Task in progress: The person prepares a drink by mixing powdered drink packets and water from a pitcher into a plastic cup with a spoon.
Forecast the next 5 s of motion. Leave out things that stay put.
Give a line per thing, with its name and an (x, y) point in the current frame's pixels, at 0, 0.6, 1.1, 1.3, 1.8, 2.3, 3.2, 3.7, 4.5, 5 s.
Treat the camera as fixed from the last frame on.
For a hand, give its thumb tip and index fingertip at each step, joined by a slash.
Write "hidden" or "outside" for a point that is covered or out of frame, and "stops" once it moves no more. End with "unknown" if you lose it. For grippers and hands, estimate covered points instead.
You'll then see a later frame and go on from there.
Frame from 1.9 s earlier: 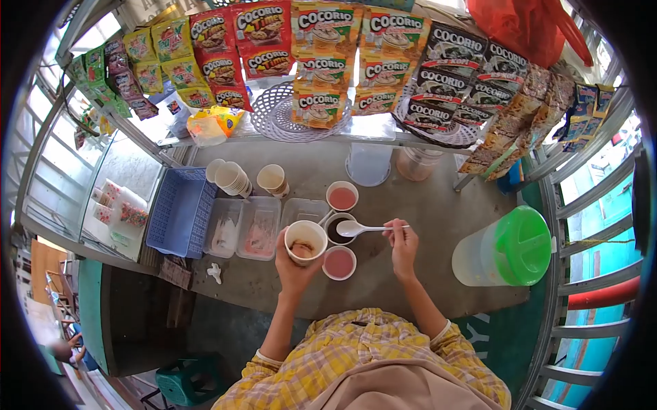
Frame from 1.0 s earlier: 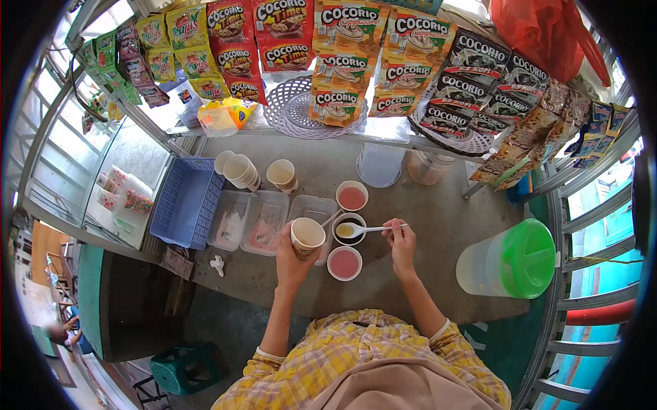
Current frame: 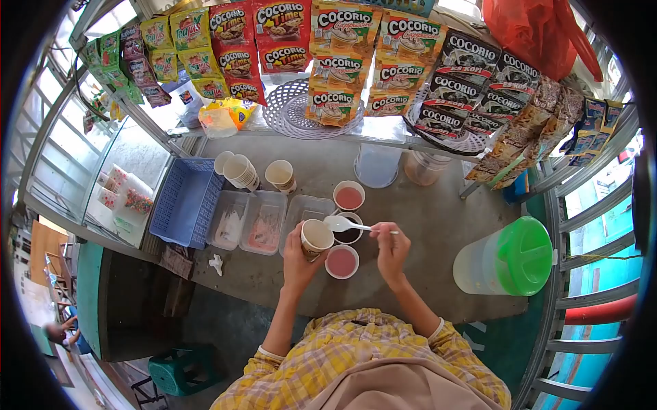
paper cup with brown mixture: (316, 238) (315, 236) (316, 236) (316, 237) (316, 236) (324, 241) (387, 270) (379, 265) stops
white plastic spoon: (355, 227) (361, 231) (362, 230) (362, 228) (354, 226) (346, 242) (403, 279) (396, 276) (399, 272) (400, 272)
left hand: (326, 250)/(303, 222) (325, 248)/(301, 220) (326, 248)/(302, 221) (326, 248)/(303, 221) (326, 248)/(304, 220) (336, 258)/(312, 222) (387, 290)/(383, 248) (385, 285)/(372, 245) (388, 281)/(371, 241) (388, 279)/(373, 239)
right hand: (381, 226)/(373, 229) (382, 224)/(375, 229) (385, 222)/(376, 226) (390, 221)/(379, 226) (381, 218)/(371, 222) (365, 261)/(362, 253) (411, 300)/(414, 294) (398, 298)/(404, 294) (398, 298)/(405, 296) (403, 295)/(410, 293)

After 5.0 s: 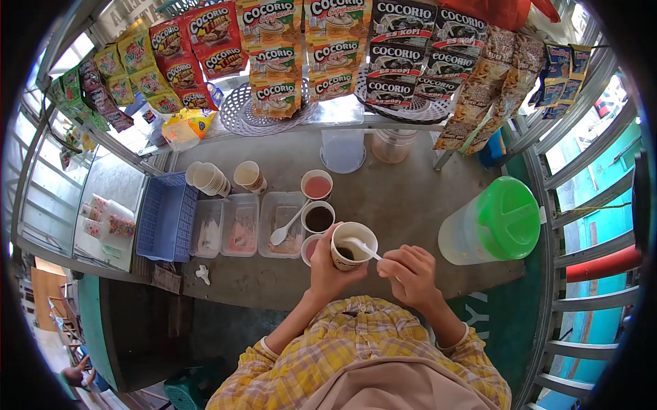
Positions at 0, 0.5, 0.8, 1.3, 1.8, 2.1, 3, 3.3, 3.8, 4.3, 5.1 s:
paper cup with brown mixture: (353, 245) (359, 247) (370, 254) (368, 255) (357, 250) (358, 251) (355, 254) (355, 258) (352, 263) stops
white plastic spoon: (369, 251) (373, 251) (383, 253) (377, 257) (374, 250) (368, 261) (368, 262) (366, 261) (360, 268) stops
left hand: (364, 261)/(338, 223) (366, 266)/(345, 226) (371, 274)/(359, 235) (373, 269)/(358, 236) (365, 271)/(347, 229) (366, 273)/(349, 229) (367, 277)/(346, 231) (360, 283)/(349, 235) (358, 288)/(349, 240) stops
right hand: (377, 274)/(382, 272) (380, 273)/(386, 269) (387, 266)/(392, 261) (382, 265)/(387, 262) (384, 271)/(385, 266) (380, 282)/(380, 277) (375, 287)/(373, 282) (376, 279)/(376, 273) (369, 288)/(368, 280) (369, 289)/(367, 281) (362, 292)/(362, 285)

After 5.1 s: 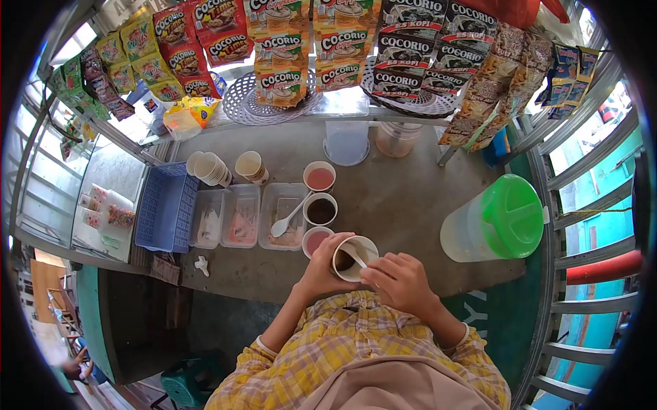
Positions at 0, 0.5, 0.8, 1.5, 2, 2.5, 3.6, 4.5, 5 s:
paper cup with brown mixture: (355, 258) (353, 257) (354, 258) (352, 258) (352, 257) (350, 258) (349, 269) (346, 261) (344, 265)
left hand: (361, 283)/(352, 235) (359, 282)/(350, 234) (359, 281)/(349, 235) (357, 281)/(347, 235) (358, 280)/(347, 234) (357, 280)/(345, 234) (349, 295)/(353, 243) (344, 285)/(351, 238) (350, 289)/(343, 236)
right hand: (364, 286)/(365, 280) (363, 284)/(364, 277) (365, 284)/(367, 276) (366, 281)/(367, 274) (366, 279)/(368, 272) (366, 282)/(365, 276) (373, 295)/(370, 288) (373, 266)/(372, 264) (365, 272)/(363, 269)

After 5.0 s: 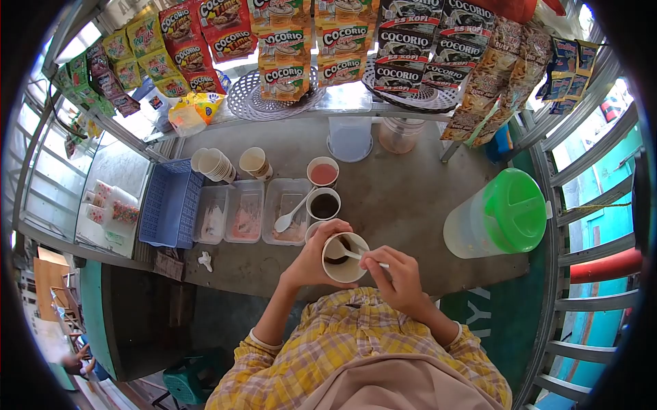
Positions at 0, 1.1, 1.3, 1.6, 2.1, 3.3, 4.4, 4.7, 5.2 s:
paper cup with brown mixture: (346, 257) (345, 254) (345, 255) (356, 245) (379, 255) stops
white plastic spoon: (359, 257) (355, 263) (350, 265) (366, 249) (386, 254) (379, 253) stops
left hand: (352, 282)/(346, 228) (350, 285)/(349, 228) (351, 284)/(350, 229) (361, 265)/(354, 222) (384, 269)/(377, 237) (376, 263)/(370, 237) stops
right hand: (368, 264)/(365, 261) (366, 284)/(365, 275) (368, 283)/(367, 275) (369, 261)/(371, 256) (386, 254)/(386, 254) stops

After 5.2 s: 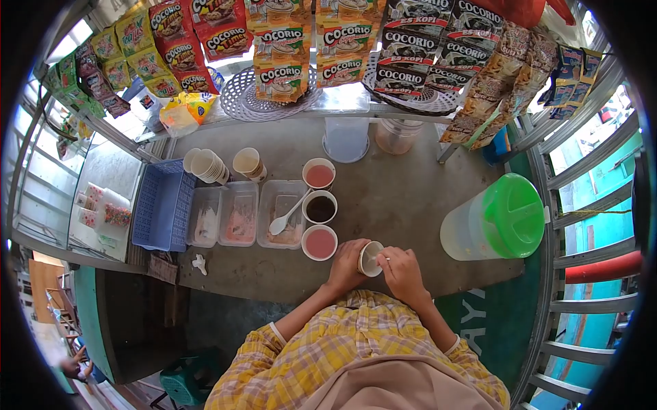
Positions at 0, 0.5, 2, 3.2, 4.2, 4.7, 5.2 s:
white plastic spoon: (378, 257) (380, 257) (381, 257) (381, 254) (380, 259) (391, 252) (395, 249)
right hand: (381, 258)/(380, 262) (382, 258)/(381, 261) (383, 257)/(381, 261) (386, 260)/(383, 261) (392, 264)/(387, 264) (409, 258)/(402, 259) (414, 257)/(405, 258)

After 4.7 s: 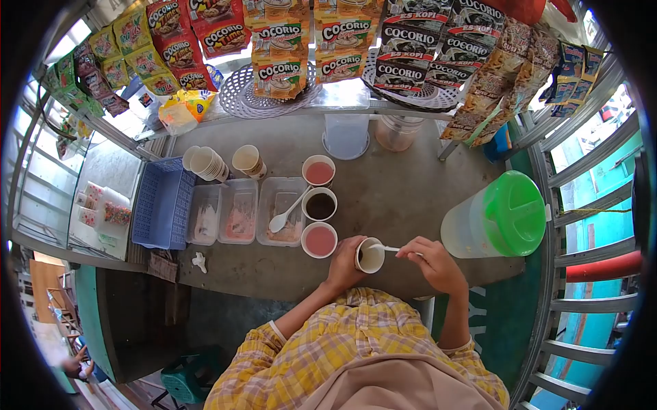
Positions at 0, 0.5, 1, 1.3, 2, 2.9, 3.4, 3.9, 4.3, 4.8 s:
white plastic spoon: (391, 249) (395, 246) (385, 253) (378, 257) (404, 250) (400, 246) (399, 248) (391, 250) stops
right hand: (409, 256)/(402, 257) (414, 255)/(406, 256) (400, 261)/(391, 262) (390, 262)/(385, 265) (426, 253)/(423, 259) (424, 249)/(420, 255) (419, 249)/(417, 256) (410, 250)/(409, 258) stops

